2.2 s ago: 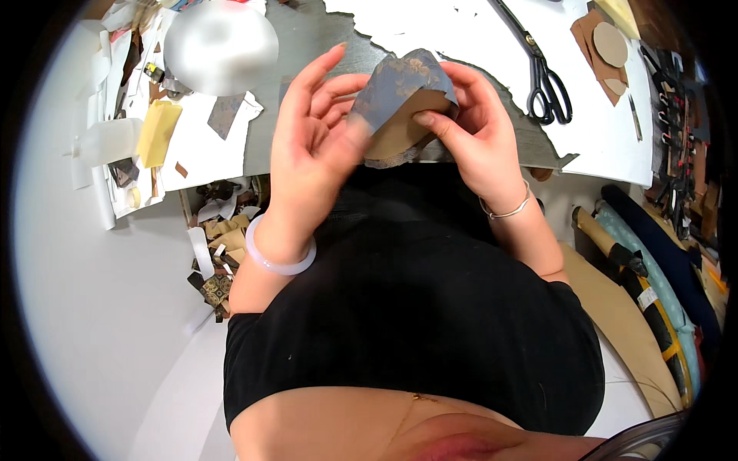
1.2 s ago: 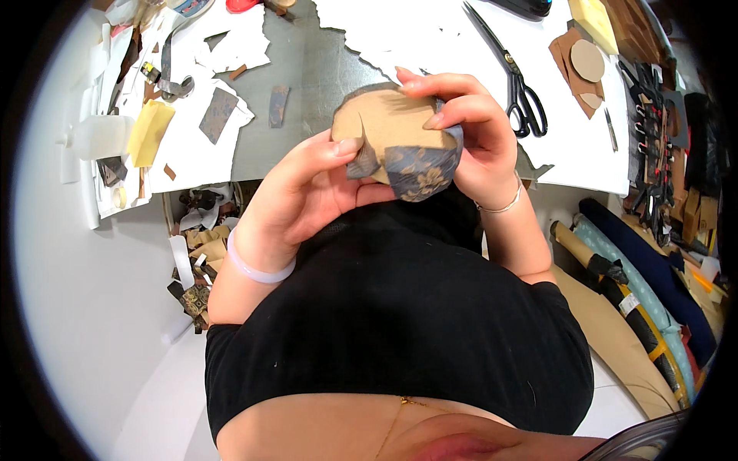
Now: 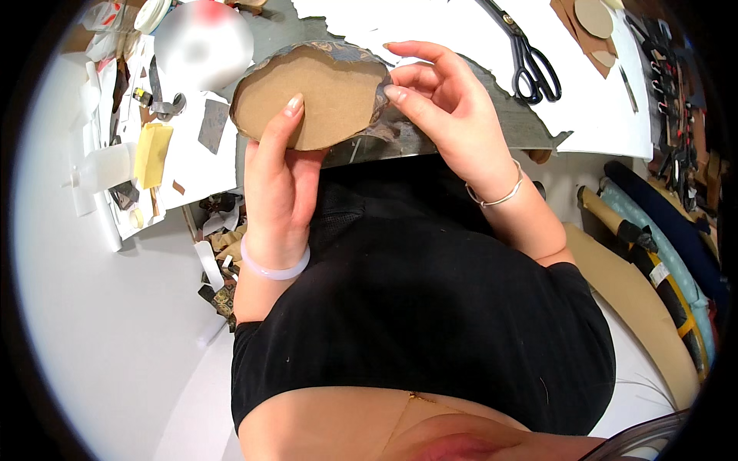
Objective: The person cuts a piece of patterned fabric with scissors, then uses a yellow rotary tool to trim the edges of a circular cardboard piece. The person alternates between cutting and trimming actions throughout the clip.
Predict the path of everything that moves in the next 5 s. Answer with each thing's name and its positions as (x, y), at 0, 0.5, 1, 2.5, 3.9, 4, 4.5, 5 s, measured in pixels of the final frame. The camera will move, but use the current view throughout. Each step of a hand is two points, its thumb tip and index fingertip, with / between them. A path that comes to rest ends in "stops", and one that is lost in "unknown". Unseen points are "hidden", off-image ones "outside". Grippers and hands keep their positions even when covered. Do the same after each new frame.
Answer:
oval cardboard piece edged with blue patterned fabric: (314, 97) (329, 102) (357, 112) (244, 81) (219, 93) (215, 95) stops
large black scissors: (519, 38) (519, 38) (519, 38) (503, 44) (404, 172) (405, 169) (392, 175) (389, 174)
left hand: (290, 102)/(295, 75) (296, 106)/(305, 84) (338, 142)/(320, 90) (243, 126)/(213, 104) (236, 128)/(199, 116) (235, 124)/(197, 115) (235, 124)/(200, 112) (243, 124)/(205, 120)
right hand: (390, 100)/(390, 53) (385, 126)/(401, 48) (404, 93)/(399, 25) (526, 106)/(513, 80) (490, 271)/(449, 208) (490, 266)/(449, 204) (477, 268)/(439, 208) (463, 271)/(438, 211)

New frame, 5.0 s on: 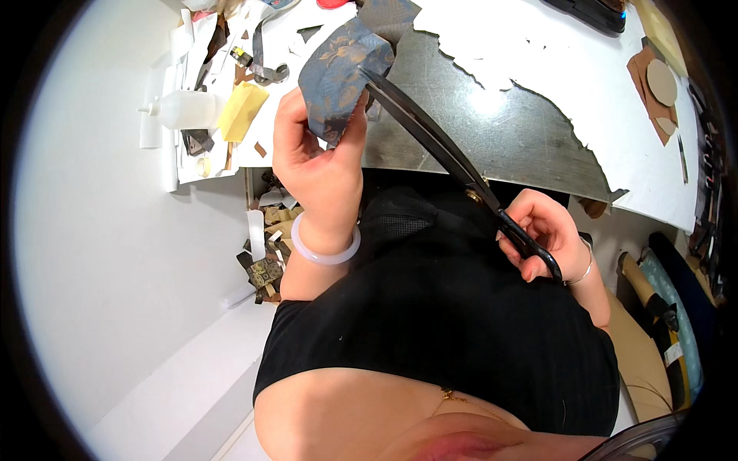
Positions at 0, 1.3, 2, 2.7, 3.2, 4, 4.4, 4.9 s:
oval cardboard piece edged with blue patterned fabric: (346, 76) (343, 79) (358, 79) (362, 89) (358, 86) (365, 86) (358, 85) (365, 103)
large black scissors: (477, 188) (474, 190) (489, 187) (482, 191) (484, 192) (494, 186) (490, 185) (594, 93)
left hand: (363, 107)/(332, 90) (362, 109)/(328, 93) (355, 116)/(335, 89) (355, 123)/(345, 89) (359, 123)/(340, 93) (358, 116)/(341, 88) (362, 117)/(342, 92) (350, 92)/(358, 79)
right hand: (521, 286)/(510, 230) (513, 286)/(508, 231) (518, 285)/(520, 229) (506, 281)/(516, 229) (509, 281)/(518, 230) (510, 281)/(520, 228) (505, 271)/(520, 226) (589, 129)/(611, 134)

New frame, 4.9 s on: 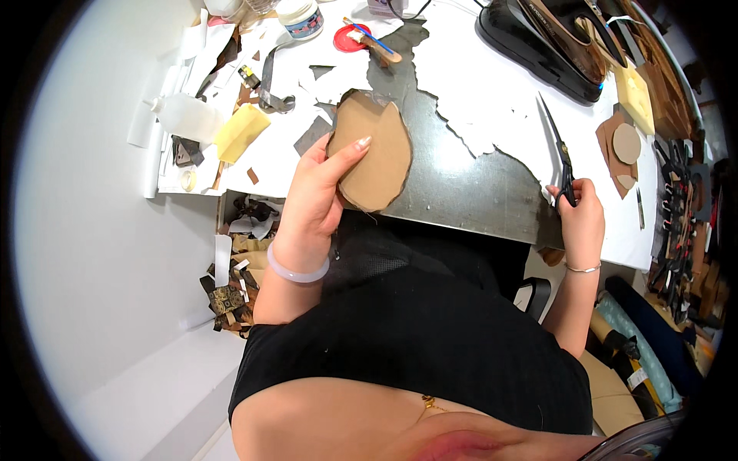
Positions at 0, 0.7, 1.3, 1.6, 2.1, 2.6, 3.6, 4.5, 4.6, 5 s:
oval cardboard piece edged with blue patterned fabric: (371, 152) (399, 144) (409, 157) (413, 162) (422, 168) (430, 176) (365, 136) (316, 165) (304, 171) (277, 179)
large black scissors: (563, 158) (565, 159) (565, 159) (565, 159) (565, 159) (565, 159) (563, 157) (542, 171) stops
left hand: (362, 140)/(367, 128) (393, 172)/(383, 148) (393, 186)/(389, 163) (402, 192)/(392, 170) (417, 194)/(402, 169) (427, 202)/(403, 172) (376, 153)/(344, 125) (306, 159)/(311, 145) (294, 164)/(300, 152) (263, 176)/(271, 161)
right hand: (555, 189)/(574, 193) (543, 175)/(551, 162) (436, 186)/(425, 172) (439, 189)/(426, 185) (438, 199)/(446, 188) (470, 182)/(485, 172) (559, 196)/(571, 187) outside outside outside

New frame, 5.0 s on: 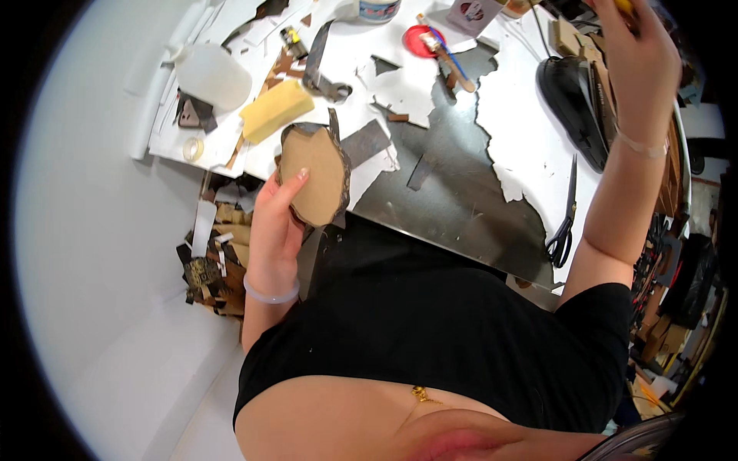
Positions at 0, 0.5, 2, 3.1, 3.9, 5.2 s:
oval cardboard piece edged with blue patterned fabric: (315, 174) (279, 200) (264, 184) (311, 187) (325, 179) (319, 167)
yellow-handled tool with pointed metal head: (620, 6) (426, 175) (373, 169) (468, 167) (472, 177) (477, 141)
left hand: (302, 170)/(308, 150) (264, 203)/(275, 186) (247, 194)/(252, 168) (266, 194)/(278, 161) (287, 174)/(302, 156) (284, 164)/(290, 147)
right hand: outside (468, 176)/(459, 161) (411, 171)/(400, 162) (522, 170)/(507, 163) (520, 184)/(510, 170) (530, 149)/(511, 135)

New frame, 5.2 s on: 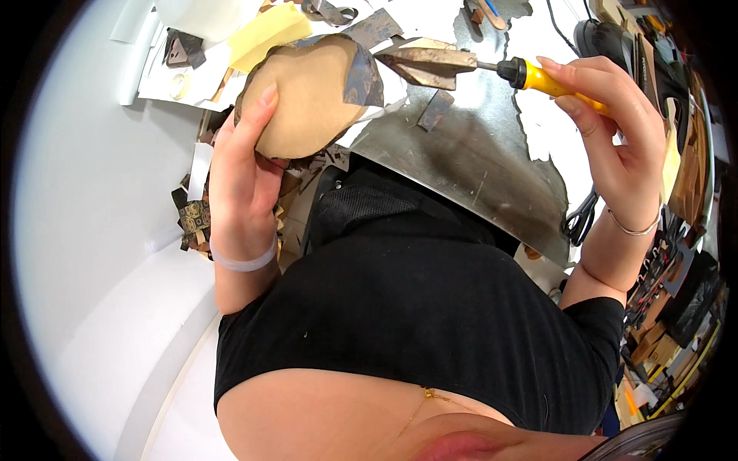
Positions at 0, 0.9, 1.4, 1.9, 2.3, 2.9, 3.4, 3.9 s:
oval cardboard piece edged with blue patterned fabric: (309, 96) (316, 102) (311, 107) (316, 100) (315, 101) (322, 112) (330, 113) (334, 117)
yellow-handled tool with pointed metal head: (507, 71) (516, 93) (497, 93) (527, 86) (514, 96) (492, 105) (506, 101) (490, 118)
left hand: (264, 92)/(277, 75) (272, 100)/(283, 74) (265, 103)/(272, 77) (277, 97)/(284, 76) (276, 99)/(282, 74) (282, 107)/(289, 82) (302, 102)/(307, 87) (306, 99)/(310, 81)
right hand: (572, 94)/(552, 68) (582, 115)/(564, 92) (573, 122)/(545, 95) (592, 118)/(574, 94) (578, 125)/(558, 98) (550, 130)/(529, 101) (572, 118)/(547, 102) (550, 121)/(529, 110)

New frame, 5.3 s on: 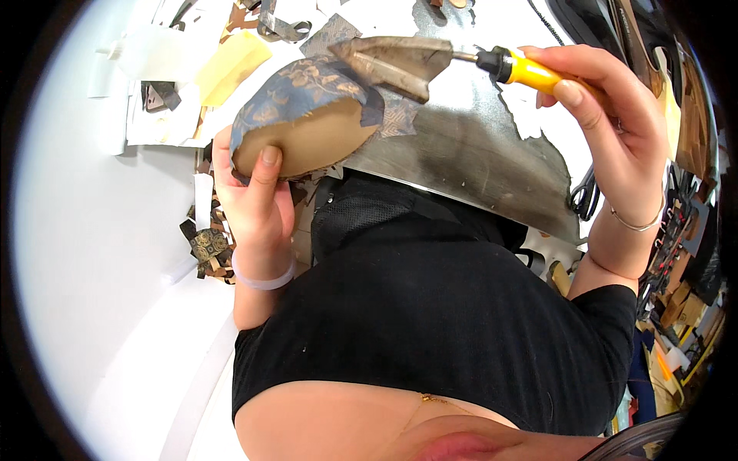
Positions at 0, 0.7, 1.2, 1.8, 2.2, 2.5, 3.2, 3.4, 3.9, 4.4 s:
oval cardboard piece edged with blue patterned fabric: (307, 120) (282, 122) (256, 109) (261, 105) (263, 103) (249, 90) (324, 114) (332, 139) (345, 126) (325, 107)
yellow-handled tool with pointed metal head: (490, 62) (479, 72) (411, 73) (460, 47) (410, 49) (394, 80) (519, 30) (506, 33) (507, 47) (440, 82)
left hand: (270, 149)/(246, 117) (250, 171)/(213, 143) (222, 150)/(198, 126) (240, 157)/(203, 146) (240, 155)/(202, 136) (218, 150)/(185, 122) (303, 122)/(271, 87) (312, 143)/(311, 107) (306, 102)/(313, 84) (313, 122)/(293, 87)
right hand: (569, 89)/(540, 57) (558, 113)/(543, 74) (493, 123)/(490, 90) (527, 124)/(533, 78) (473, 121)/(485, 81) (456, 133)/(469, 103) (558, 98)/(563, 43) (547, 96)/(550, 43) (536, 102)/(546, 61) (488, 128)/(490, 93)

